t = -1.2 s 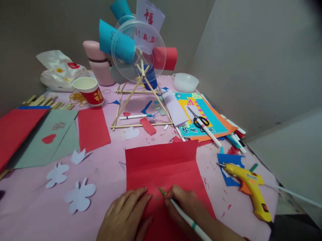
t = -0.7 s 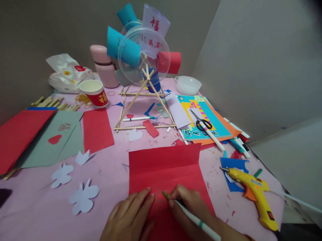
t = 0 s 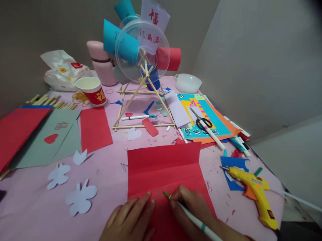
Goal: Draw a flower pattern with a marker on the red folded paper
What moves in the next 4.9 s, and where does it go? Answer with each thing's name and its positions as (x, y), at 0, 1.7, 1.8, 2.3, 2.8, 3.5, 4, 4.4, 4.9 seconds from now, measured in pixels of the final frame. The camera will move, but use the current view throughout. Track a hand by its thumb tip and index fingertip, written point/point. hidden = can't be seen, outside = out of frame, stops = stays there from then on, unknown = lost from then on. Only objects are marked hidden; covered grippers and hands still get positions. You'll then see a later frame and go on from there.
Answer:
right hand: (173, 201)/(174, 208) (173, 200)/(172, 206) (173, 201)/(173, 207) (174, 206)/(174, 212) (171, 204)/(172, 210) (172, 199)/(172, 207) (173, 196)/(173, 203) (174, 196)/(176, 202) (171, 211)/(168, 213)

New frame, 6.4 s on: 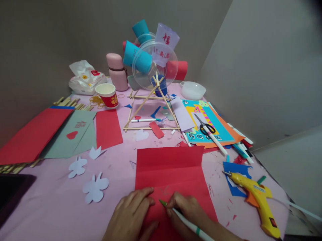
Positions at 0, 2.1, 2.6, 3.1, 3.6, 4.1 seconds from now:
white marker with green tip: (188, 224) (190, 218) (187, 215) (185, 214) (183, 213) (201, 198)
right hand: (169, 210)/(169, 215) (172, 201)/(172, 207) (170, 200)/(170, 204) (169, 199)/(168, 202) (168, 200)/(166, 201) (184, 182)/(183, 184)

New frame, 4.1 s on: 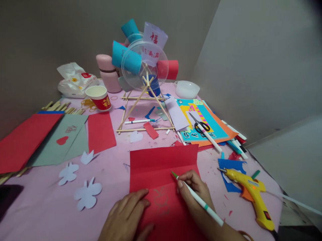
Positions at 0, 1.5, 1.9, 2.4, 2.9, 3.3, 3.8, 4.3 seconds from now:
white marker with green tip: (197, 197) (228, 196) (224, 188) (223, 192) (229, 194) (225, 190) (222, 193) (219, 192)
red folded paper: (162, 202) (176, 205) (169, 177) (169, 179) (175, 186) (176, 188) (172, 186) (170, 185)
right hand: (179, 182)/(179, 184) (203, 184)/(208, 180) (204, 172)/(208, 172) (204, 173)/(207, 173) (209, 173)/(211, 172) (206, 174)/(209, 171) (204, 175)/(205, 173) (203, 175)/(204, 174)

